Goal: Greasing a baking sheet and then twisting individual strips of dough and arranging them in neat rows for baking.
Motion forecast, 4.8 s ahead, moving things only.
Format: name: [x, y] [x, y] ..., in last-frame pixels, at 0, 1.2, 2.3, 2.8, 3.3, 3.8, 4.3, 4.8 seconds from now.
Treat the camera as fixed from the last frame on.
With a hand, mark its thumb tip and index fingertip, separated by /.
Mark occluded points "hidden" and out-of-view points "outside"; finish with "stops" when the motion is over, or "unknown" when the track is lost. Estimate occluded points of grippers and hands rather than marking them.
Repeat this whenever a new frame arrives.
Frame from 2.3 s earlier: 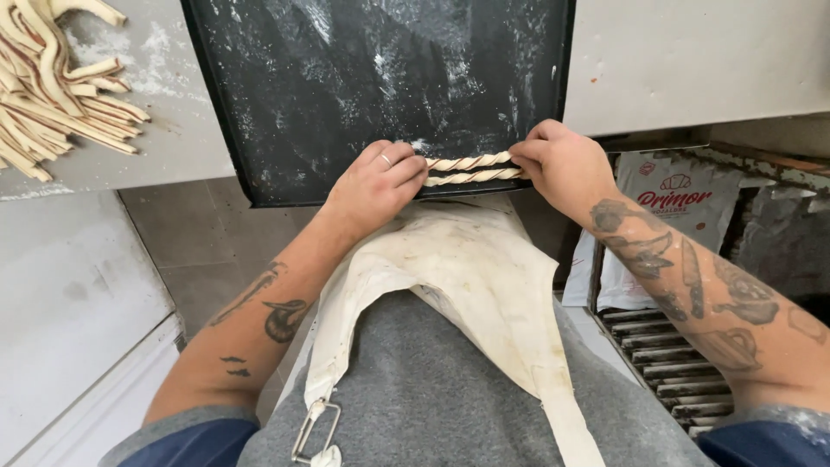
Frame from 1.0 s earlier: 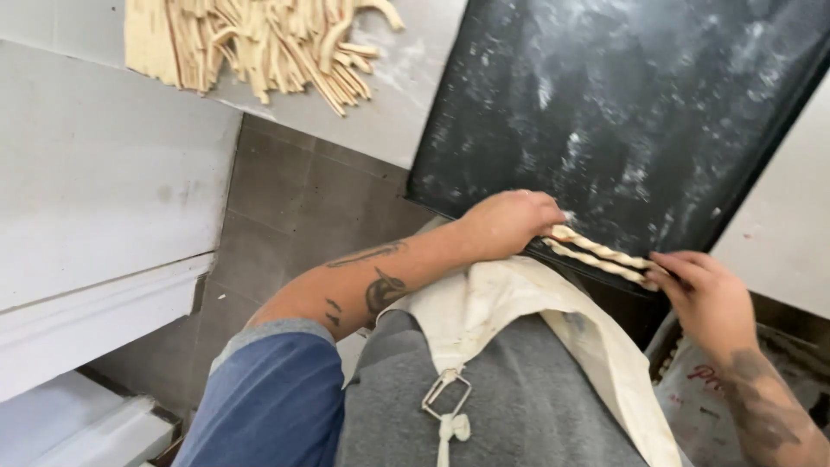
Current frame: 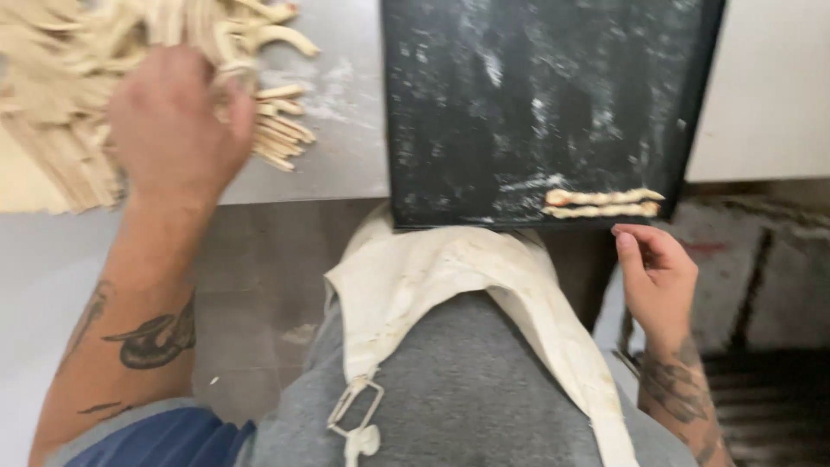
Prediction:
filled dough strip: [233, 71] [549, 249] [685, 314] [736, 295] [723, 237] [627, 181] [595, 175] [599, 177]
left hand: [225, 85]/[204, 93] [477, 284]/[466, 252] [615, 269]/[621, 276] [639, 276]/[649, 263] [642, 222]/[650, 194] [583, 175]/[579, 169] [553, 177]/[554, 171] [562, 175]/[563, 176]
right hand: [623, 233]/[617, 227] [638, 245]/[629, 222] outside/[791, 382] outside [824, 265]/[821, 253] [668, 189]/[666, 176] [638, 176]/[634, 171] [637, 180]/[635, 177]

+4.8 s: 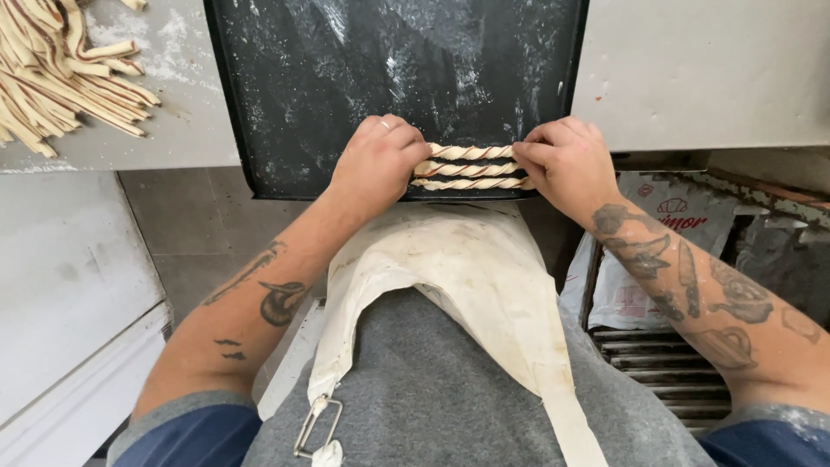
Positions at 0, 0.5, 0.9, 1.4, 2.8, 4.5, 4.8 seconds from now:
left hand: [420, 150]/[425, 150] [419, 154]/[419, 157] [416, 157]/[422, 153] [424, 163]/[418, 159] [426, 157]/[422, 155] [42, 42]/[26, 48] outside

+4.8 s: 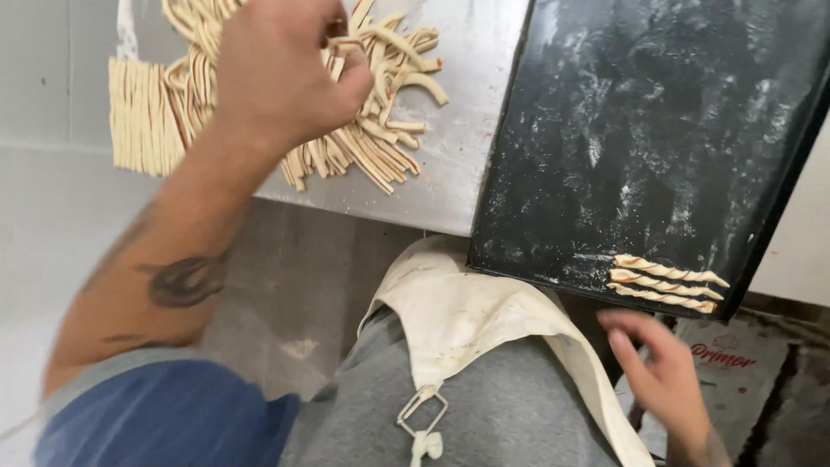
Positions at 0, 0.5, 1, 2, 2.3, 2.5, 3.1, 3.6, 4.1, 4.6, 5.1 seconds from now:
filled dough strip: [345, 45] [422, 210] [396, 218] [607, 318] [612, 350] [652, 362] [771, 378] [823, 351] [829, 281] [734, 256] [729, 256]
left hand: [352, 55]/[339, 58] [420, 133]/[411, 125] [456, 183]/[435, 139] [550, 296]/[561, 292] [569, 282]/[618, 318] [612, 305]/[611, 364] [638, 330]/[645, 336] [691, 331]/[690, 323] [688, 263]/[687, 247] [624, 244]/[630, 239] [626, 238]/[628, 238]
right hand: [613, 332]/[599, 318] [449, 197]/[431, 164] [464, 208]/[455, 204] [700, 346]/[693, 289] outside/[701, 390] [818, 456]/[766, 392] outside [804, 339]/[821, 322] [782, 275]/[785, 259] [716, 262]/[712, 256] [709, 260]/[708, 253]

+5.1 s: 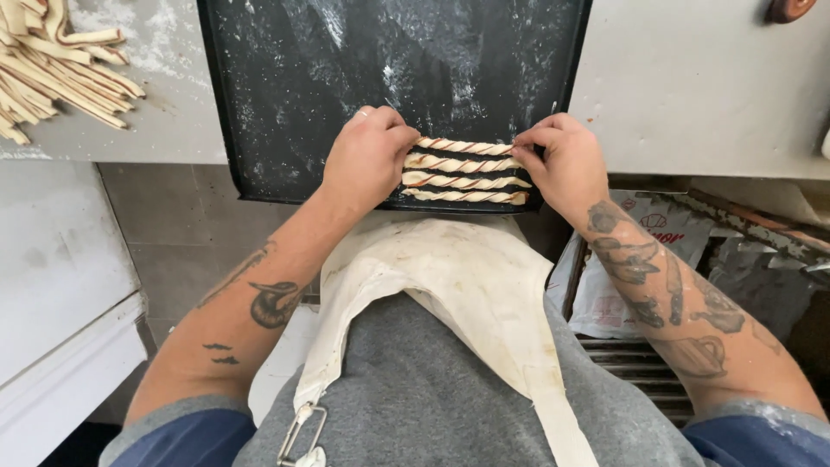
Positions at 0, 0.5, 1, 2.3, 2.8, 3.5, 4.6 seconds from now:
filled dough strip: hidden hidden hidden outside outside [58, 190] [273, 205]
left hand: [408, 140]/[416, 139] [410, 141]/[413, 150] [409, 157]/[410, 151] outside outside [74, 201]/[119, 200] [220, 242]/[241, 245]
right hand: [519, 149]/[516, 141] [518, 150]/[515, 144] [518, 149]/[521, 140] [183, 147]/[175, 110] outside [4, 172]/[18, 157] [324, 169]/[301, 158]

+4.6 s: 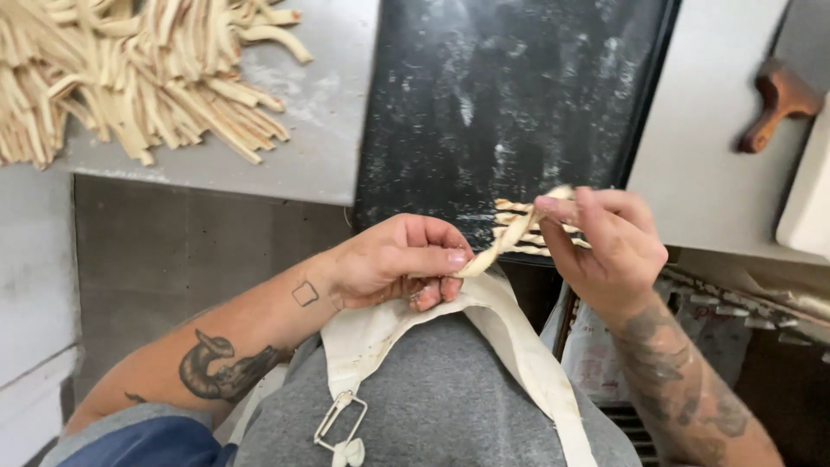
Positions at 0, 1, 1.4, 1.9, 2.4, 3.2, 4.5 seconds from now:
filled dough strip: [511, 235] [557, 198] [555, 197] [546, 203] [551, 198] stops
filled dough strip: hidden hidden hidden hidden hidden outside [322, 157]
left hand: [462, 261]/[467, 266] [525, 198]/[529, 198] [521, 194]/[521, 199] [511, 197]/[511, 200] [423, 153]/[435, 138] [247, 8]/[238, 4] [265, 147]/[254, 99]
right hand: [536, 212]/[558, 201] [586, 205]/[583, 199] [589, 208]/[586, 208] [579, 208]/[581, 208] [608, 212]/[606, 195] [525, 250]/[527, 240] [361, 199]/[362, 178]

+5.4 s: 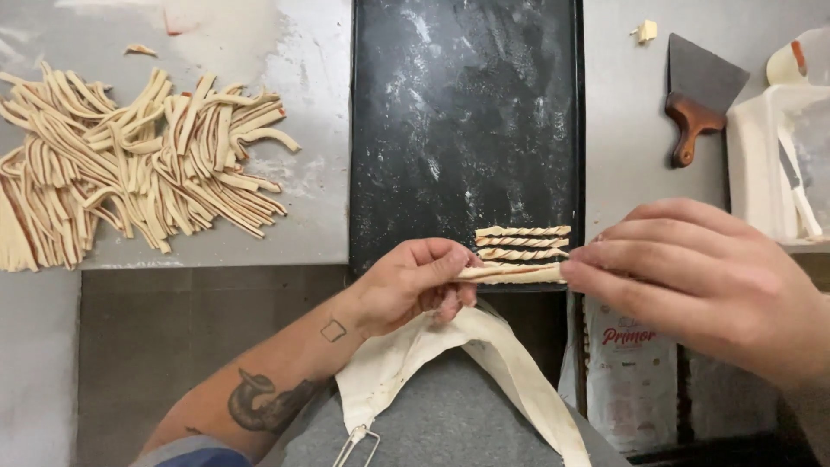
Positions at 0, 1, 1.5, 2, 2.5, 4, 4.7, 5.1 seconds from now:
filled dough strip: [512, 272] [578, 254] [542, 227] [521, 219] [518, 221] [518, 229] stops
left hand: [462, 255]/[475, 269] [542, 253]/[543, 245] [514, 225]/[511, 219] [499, 219]/[502, 209] [511, 222]/[509, 219] [483, 219]/[481, 224] [329, 200]/[338, 192] [276, 153]/[293, 144]
right hand: [599, 297]/[573, 273] [632, 262]/[631, 252] [591, 224]/[591, 212] [560, 222]/[557, 215] [555, 227]/[553, 224] [557, 227]/[555, 225] [565, 229]/[563, 225] [563, 225]/[564, 220]

